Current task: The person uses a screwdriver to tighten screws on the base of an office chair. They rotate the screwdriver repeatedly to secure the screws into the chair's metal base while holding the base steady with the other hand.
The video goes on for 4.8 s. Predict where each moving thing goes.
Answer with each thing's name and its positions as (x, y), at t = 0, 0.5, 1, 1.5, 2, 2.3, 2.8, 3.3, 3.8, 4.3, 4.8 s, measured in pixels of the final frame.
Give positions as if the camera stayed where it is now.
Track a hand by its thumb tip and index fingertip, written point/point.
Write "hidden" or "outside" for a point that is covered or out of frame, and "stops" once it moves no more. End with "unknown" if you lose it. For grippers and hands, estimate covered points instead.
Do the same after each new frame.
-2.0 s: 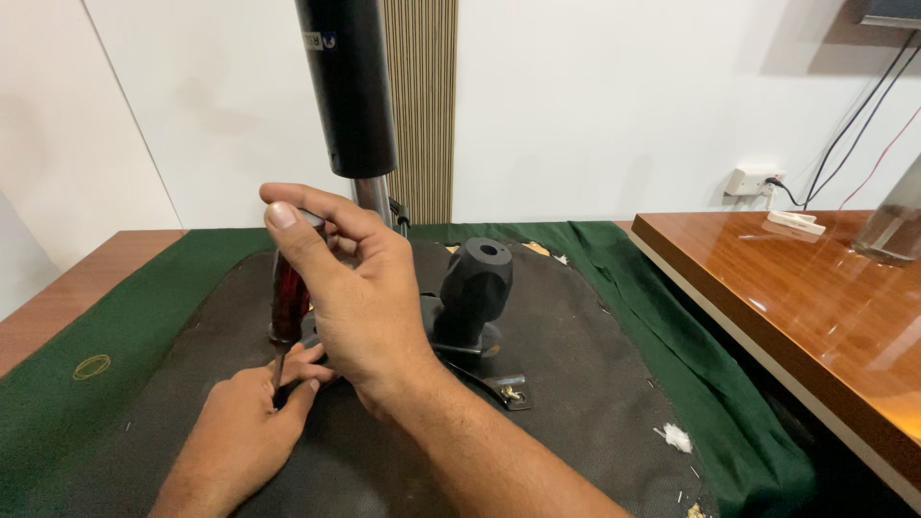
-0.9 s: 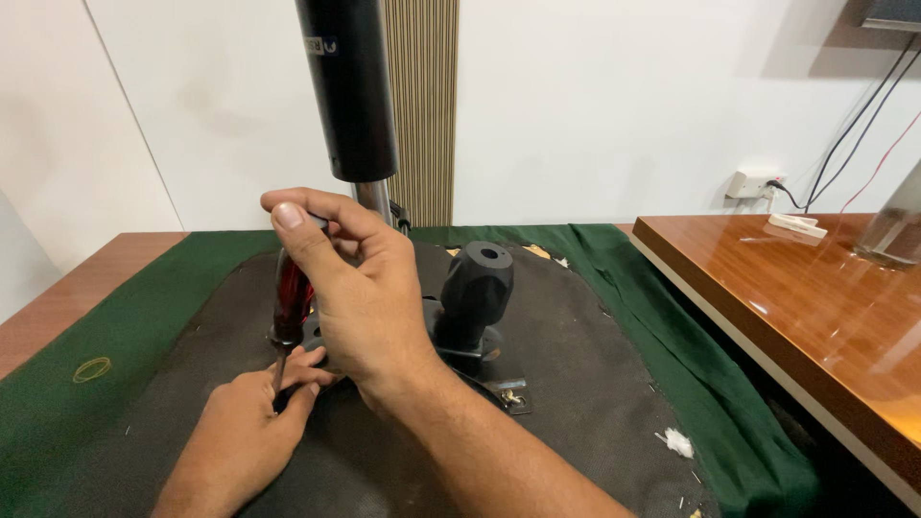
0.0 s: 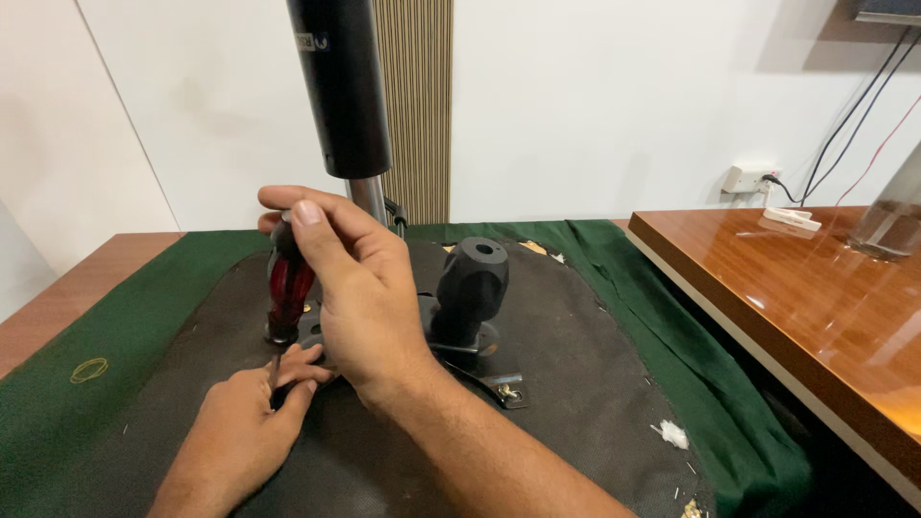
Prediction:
right hand: (300, 202)/(264, 194) (310, 199)/(264, 195) (292, 208)/(267, 187) (267, 217)/(257, 201) (276, 221)/(272, 215) (303, 206)/(266, 204) (304, 206)/(258, 195) (298, 207)/(268, 190) (275, 215)/(268, 202) (262, 227)/(255, 218) (283, 212)/(259, 212)

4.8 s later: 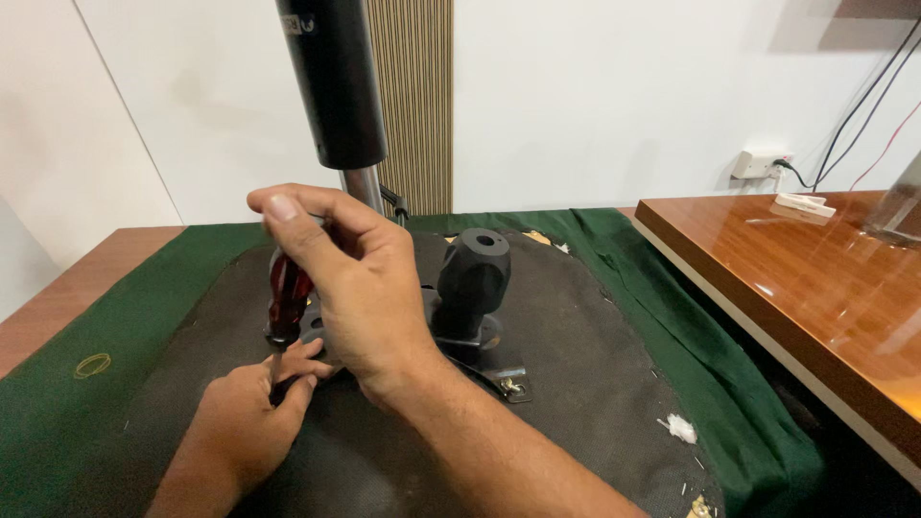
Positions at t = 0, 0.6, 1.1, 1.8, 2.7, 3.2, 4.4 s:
red-handled screwdriver: (286, 305) (285, 302) (274, 302) stops
left hand: (314, 382)/(320, 375) (312, 381)/(322, 370) (312, 375)/(322, 366) (322, 367)/(330, 361) (313, 379)/(307, 385) (312, 383)/(305, 389) (316, 377)/(310, 375)
right hand: (274, 200)/(251, 202) (285, 201)/(255, 188) (277, 209)/(246, 192) (252, 216)/(227, 197) (230, 240)/(228, 205) (240, 239)/(237, 205) (237, 227)/(228, 203)

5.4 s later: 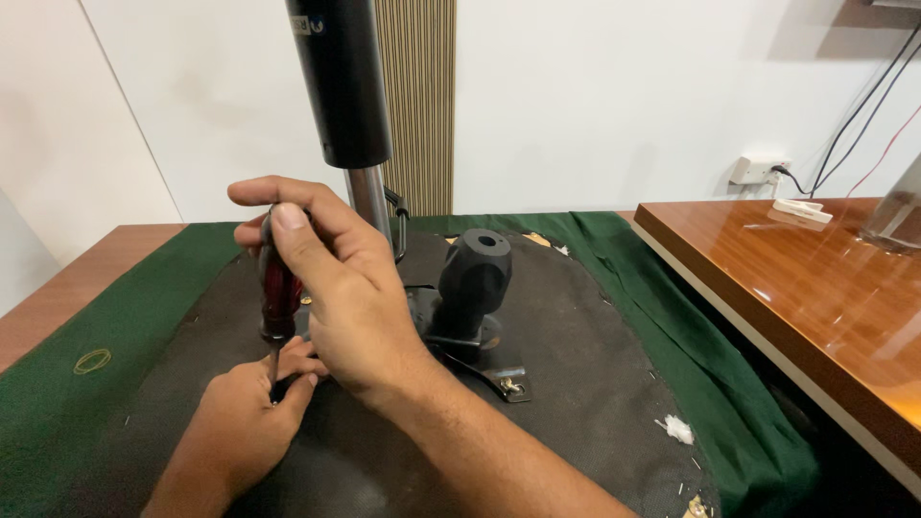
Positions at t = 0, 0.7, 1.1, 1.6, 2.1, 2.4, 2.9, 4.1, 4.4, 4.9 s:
red-handled screwdriver: (279, 302) (274, 308) (269, 308) (276, 302) (279, 302) (274, 300) (266, 299) (259, 295) (262, 296) (276, 291)
left hand: (317, 380)/(314, 372) (328, 403)/(311, 381) (334, 394)/(327, 365) (317, 377)/(323, 374) (319, 371)/(321, 358) (316, 372)/(320, 356) (301, 377)/(294, 356) (299, 394)/(318, 366) (296, 388)/(328, 351) (294, 386)/(316, 355)
right hand: (283, 210)/(241, 195) (245, 225)/(225, 205) (269, 212)/(223, 205) (294, 203)/(238, 193) (252, 217)/(248, 193) (249, 226)/(250, 192) (247, 203)/(232, 183) (244, 186)/(199, 174) (220, 208)/(219, 187) (265, 187)/(235, 171)

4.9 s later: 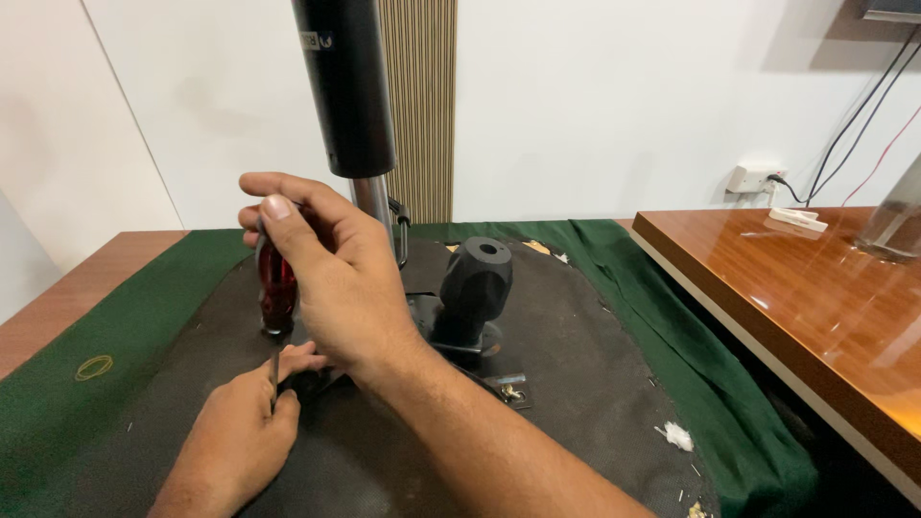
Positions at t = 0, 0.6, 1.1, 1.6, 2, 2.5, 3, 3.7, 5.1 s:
left hand: (295, 393)/(317, 363) (322, 383)/(329, 374) (320, 383)/(327, 381) (311, 385)/(321, 367) (296, 386)/(318, 377) (302, 386)/(309, 371) (305, 395)/(318, 383) (298, 386)/(304, 383) (297, 395)/(305, 369)
right hand: (270, 198)/(240, 182) (303, 198)/(258, 184) (280, 201)/(246, 174) (237, 234)/(240, 192) (241, 243)/(246, 188) (238, 228)/(244, 193) (251, 217)/(242, 190) (247, 222)/(240, 199) (244, 229)/(244, 190)

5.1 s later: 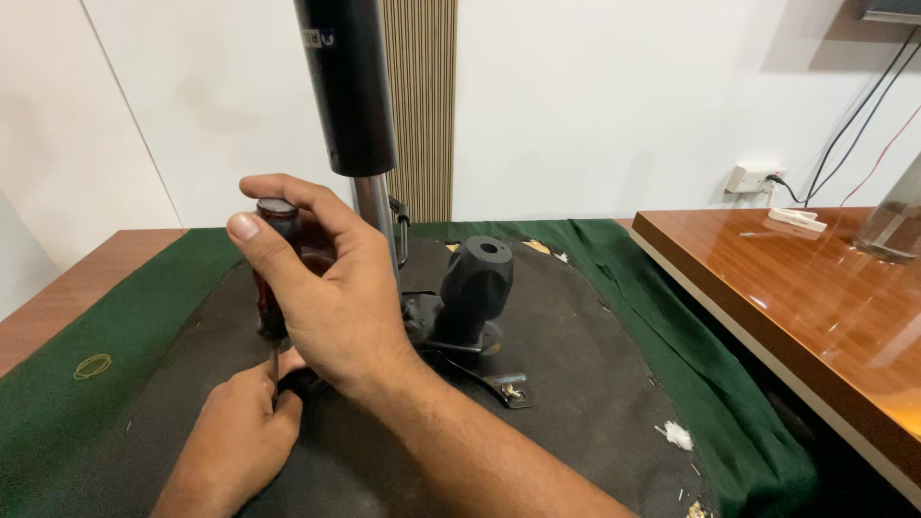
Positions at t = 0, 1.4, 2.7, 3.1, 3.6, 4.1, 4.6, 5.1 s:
red-handled screwdriver: (269, 304) (278, 308) (280, 307) stops
left hand: (296, 395)/(303, 369) (293, 402)/(317, 370) (301, 394)/(322, 360) stops
right hand: (242, 228)/(243, 190) (251, 226)/(247, 203) (248, 224)/(235, 202) (268, 223)/(252, 210) (289, 219)/(255, 204) (295, 219)/(250, 210) (276, 227)/(247, 213) (255, 223)/(246, 215)

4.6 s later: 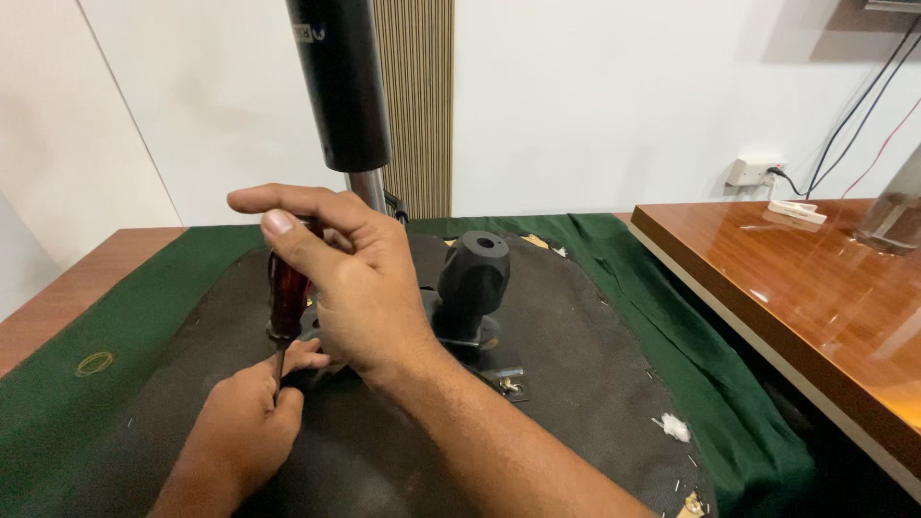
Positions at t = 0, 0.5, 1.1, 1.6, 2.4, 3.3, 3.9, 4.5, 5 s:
right hand: (273, 220)/(244, 206) (252, 216)/(243, 209) (276, 201)/(244, 200) (270, 212)/(239, 192) (270, 212)/(244, 198) (283, 204)/(249, 183) (305, 202)/(255, 194) (295, 198)/(243, 197) (242, 226)/(232, 189)

